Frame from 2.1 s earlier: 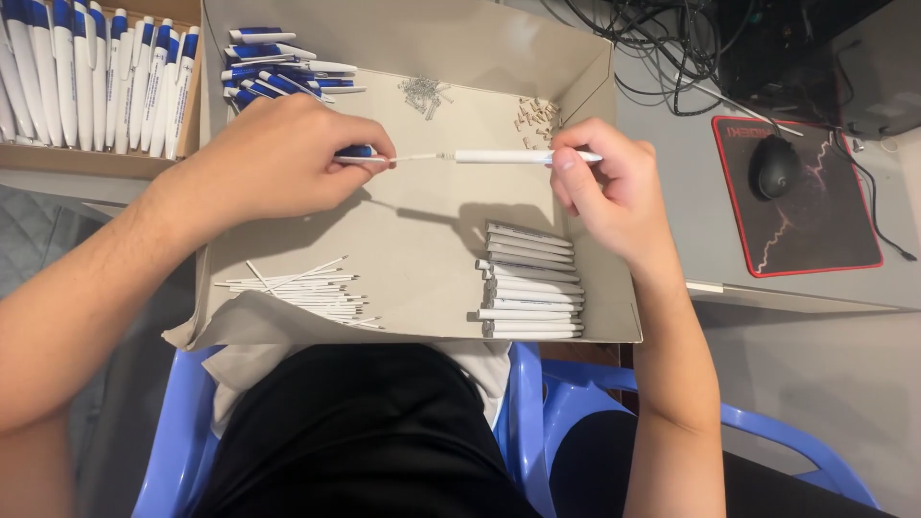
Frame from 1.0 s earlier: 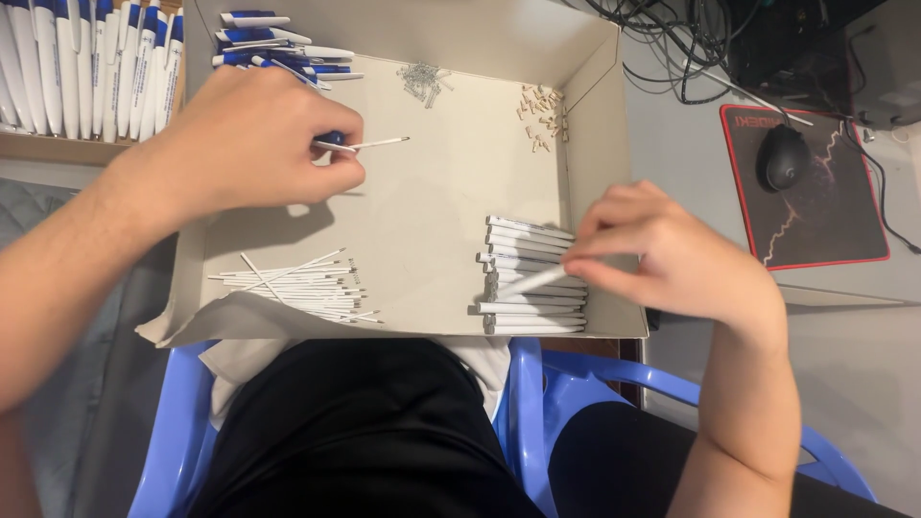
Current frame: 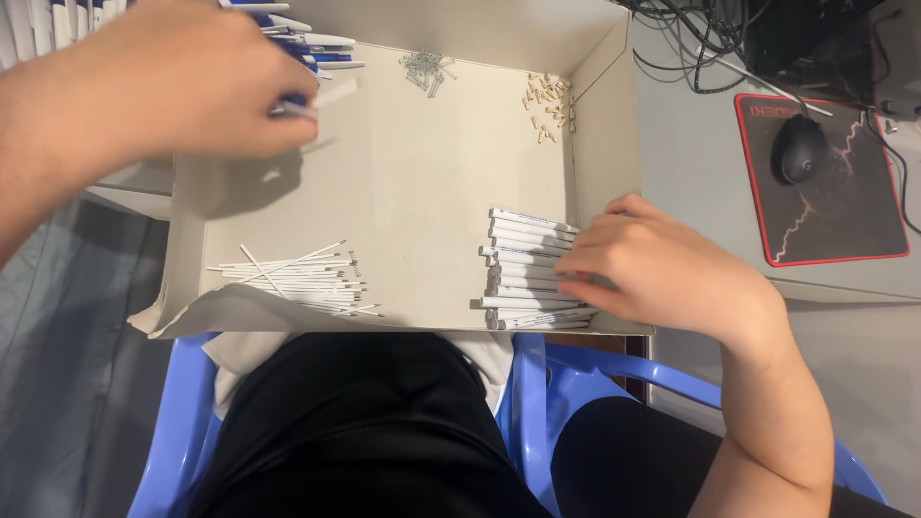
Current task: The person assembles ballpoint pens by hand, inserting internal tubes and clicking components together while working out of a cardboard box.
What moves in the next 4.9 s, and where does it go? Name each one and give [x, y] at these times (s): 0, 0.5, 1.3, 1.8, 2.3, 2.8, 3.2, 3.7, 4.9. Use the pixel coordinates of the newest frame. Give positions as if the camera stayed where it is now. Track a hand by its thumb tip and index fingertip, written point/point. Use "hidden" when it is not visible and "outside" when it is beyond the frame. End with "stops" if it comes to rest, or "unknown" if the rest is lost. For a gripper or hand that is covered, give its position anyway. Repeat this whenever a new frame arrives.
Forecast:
blue pen cap with white clip: [292, 107] [289, 221] [324, 214] [348, 172] [399, 168] [404, 44] [425, 43] [450, 41] [470, 134]
thin white ink refill: [318, 101] [301, 227] hidden hidden hidden hidden hidden hidden hidden
left hand: [292, 118]/[260, 128] [269, 214]/[233, 220] [326, 235]/[284, 216] [350, 188]/[360, 173] [406, 187]/[402, 186] [381, 65]/[362, 67] [410, 51]/[388, 46] [431, 56]/[432, 65] [471, 139]/[481, 141]
right hand: [561, 286]/[593, 290] [405, 264]/[400, 262] [371, 254]/[381, 257] [442, 207]/[432, 191] [447, 208]/[452, 196] outside outside [504, 386]/[514, 405] [457, 167]/[440, 174]

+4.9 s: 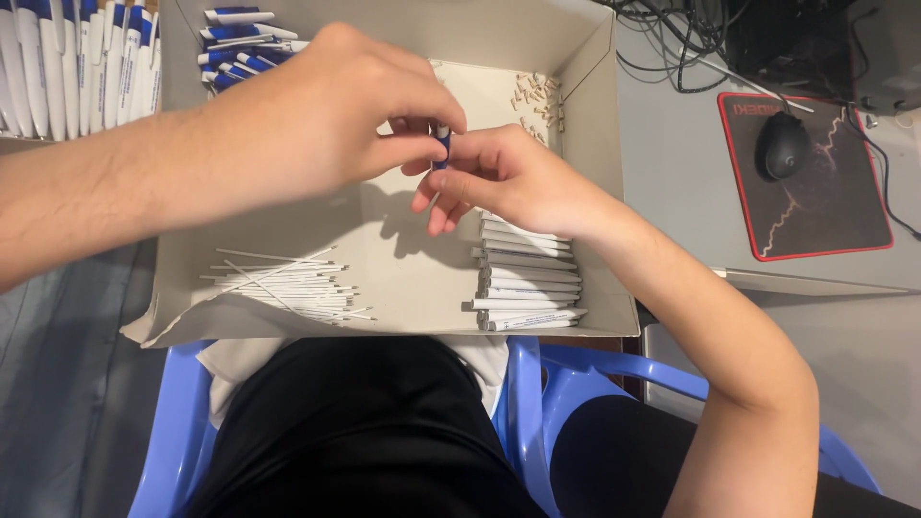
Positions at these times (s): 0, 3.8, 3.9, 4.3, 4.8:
white pen barrel with blue print: hidden hidden [356, 109] [459, 167] [471, 177]
blue pen cap with white clip: hidden hidden outside [368, 148] [387, 172]
right hand: [429, 180]/[414, 187] [539, 132]/[514, 135] [512, 132]/[489, 114] [496, 185]/[470, 181] [501, 186]/[479, 184]

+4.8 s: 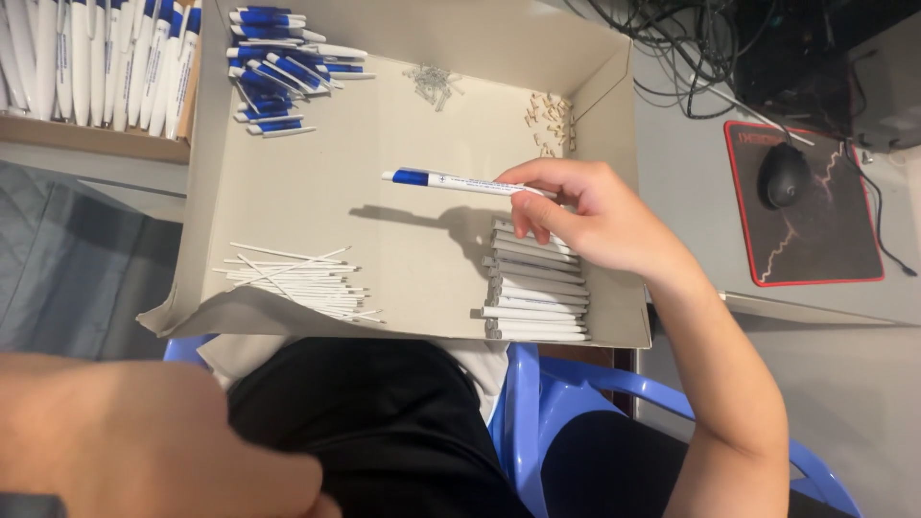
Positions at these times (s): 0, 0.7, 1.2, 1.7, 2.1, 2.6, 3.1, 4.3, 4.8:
white pen barrel with blue print: [489, 187] [486, 197] [478, 194] [480, 196] [478, 200] [473, 207] [472, 206] [498, 156] [475, 161]
blue pen cap with white clip: [409, 177] [409, 187] [400, 175] [401, 178] [398, 186] [393, 193] [396, 196] [424, 137] [395, 151]
left hand: [389, 439]/[388, 471] [395, 202]/[405, 159] [394, 177]/[405, 170] [392, 186]/[409, 169] [390, 192]/[404, 189] [392, 197]/[390, 208] [390, 184]/[354, 220] [397, 167]/[423, 133] [386, 153]/[398, 157]
right hand: [519, 198]/[496, 194] [513, 200]/[503, 225] [508, 208]/[501, 212] [512, 198]/[499, 228] [512, 201]/[503, 225] [505, 206]/[507, 231] [504, 204]/[508, 231] [537, 161]/[534, 194] [510, 170]/[508, 182]

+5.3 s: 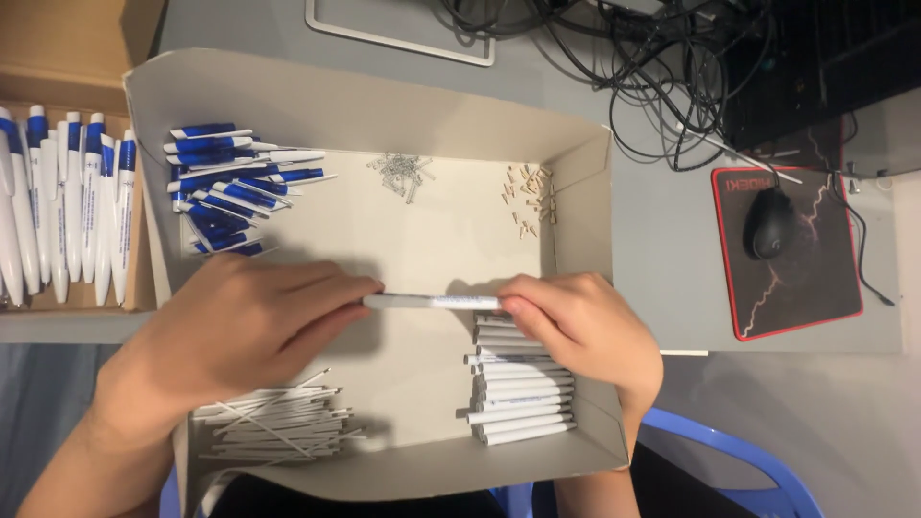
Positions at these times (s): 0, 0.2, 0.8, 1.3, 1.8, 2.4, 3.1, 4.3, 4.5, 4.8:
white pen barrel with blue print: [472, 302] [472, 309] [475, 323] [477, 328] [476, 332] [479, 329] [480, 332] [480, 344] [481, 341] [481, 336]
blue pen cap with white clip: [383, 301] [385, 305] [392, 331] [392, 332] [392, 336] [397, 329] [395, 337] [399, 358] [399, 349] [396, 339]
left hand: [358, 313]/[378, 291] [360, 319]/[387, 285] [375, 358]/[404, 311] [372, 346]/[390, 318] [376, 348]/[394, 321] [378, 356]/[402, 310] [379, 357]/[392, 315] [384, 384]/[407, 332] [380, 361]/[397, 332] [376, 350]/[405, 318]
right hand: [512, 304]/[504, 311] [514, 310]/[510, 319] [521, 319]/[519, 328] [517, 332]/[518, 328] [527, 328]/[528, 339] [523, 332]/[523, 334] [520, 337]/[525, 333] [525, 333]/[527, 343] [522, 338]/[524, 343] [515, 344]/[519, 336]

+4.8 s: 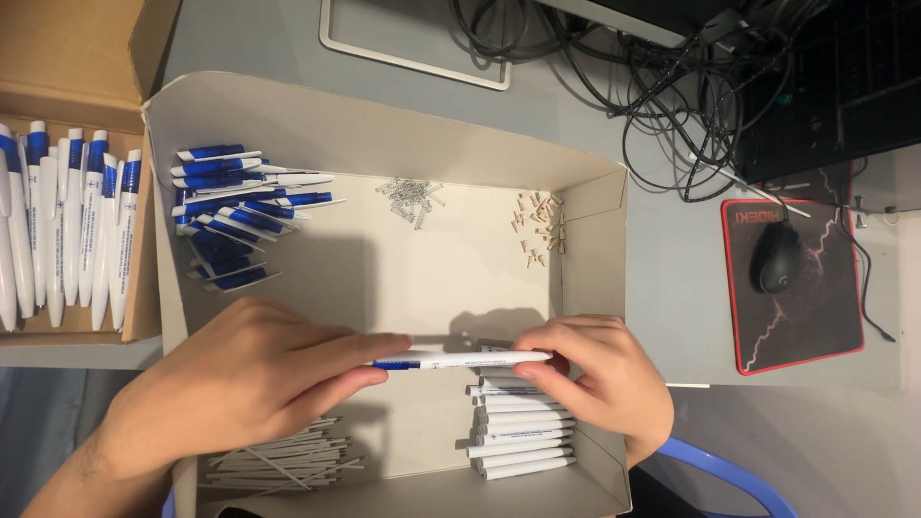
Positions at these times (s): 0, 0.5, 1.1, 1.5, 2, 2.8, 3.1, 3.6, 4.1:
white pen barrel with blue print: [485, 358] [486, 358] [494, 351] [497, 342] [484, 346] [478, 342] [478, 340] [481, 327] [482, 344]
blue pen cap with white clip: [396, 363] [398, 358] [386, 351] [360, 336] [282, 275] [189, 154] hidden hidden hidden
small tan click plunger: hidden hidden hidden [424, 335] [406, 345] [403, 340] [402, 337] [409, 320] [454, 258]
left hand: [374, 378]/[405, 343] [369, 375]/[399, 339] [361, 358]/[392, 337] [317, 333]/[357, 315] [253, 269]/[269, 255] [135, 139]/[145, 179] [277, 231]/[290, 230] [402, 324]/[417, 312] [445, 263]/[451, 258]
right hand: [520, 364]/[524, 355] [518, 363]/[514, 356] [529, 354]/[523, 349] [526, 349]/[520, 341] [521, 353]/[515, 343] [513, 348]/[510, 338] [512, 346]/[511, 337] [517, 338]/[515, 329] [519, 351]/[518, 340]

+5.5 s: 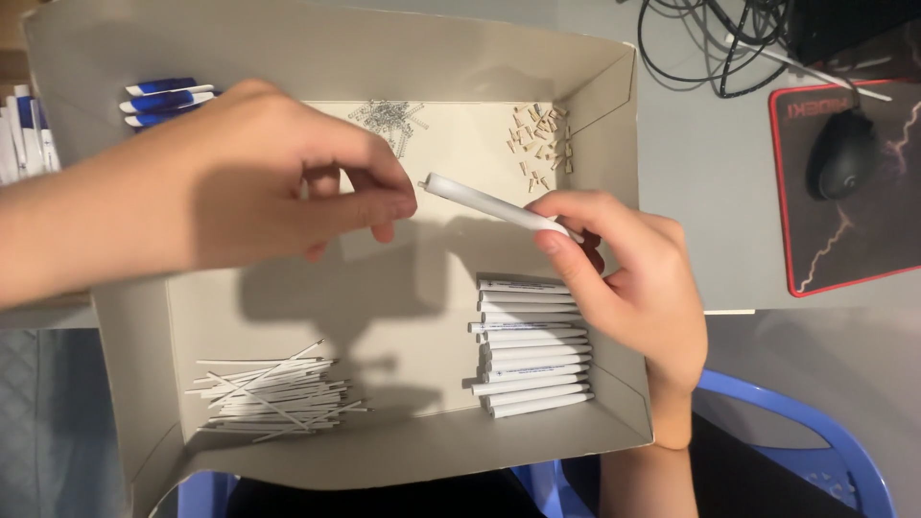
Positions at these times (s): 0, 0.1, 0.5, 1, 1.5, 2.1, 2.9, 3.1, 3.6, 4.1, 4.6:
white pen barrel with blue print: [499, 209] [493, 211] [492, 228] [481, 267] [515, 268] [519, 270] [485, 286] [477, 291] [484, 287] [533, 358] [541, 380]
thin white ink refill: hidden hidden hidden [412, 262] [407, 269] [335, 306] hidden hidden hidden hidden hidden
small metal spring: hidden hidden hidden hidden hidden hidden hidden [411, 292] [406, 276] [372, 235] hidden
left hand: [403, 205]/[399, 246] [400, 214]/[395, 257] [399, 256]/[401, 263] [392, 258]/[384, 273] [327, 261]/[302, 293] [264, 295]/[220, 340] [356, 285]/[365, 296] [387, 295]/[401, 304] [375, 270]/[360, 283] [345, 230]/[324, 249] [331, 186]/[312, 197]
right hand: [545, 231]/[537, 219] [537, 231]/[531, 221] [512, 242]/[479, 213] [464, 267]/[442, 245] [505, 271]/[484, 251] [502, 274]/[485, 260] [461, 295]/[446, 278] [451, 297]/[438, 280] [459, 294]/[449, 278] [508, 360]/[513, 348] [526, 383]/[534, 375]

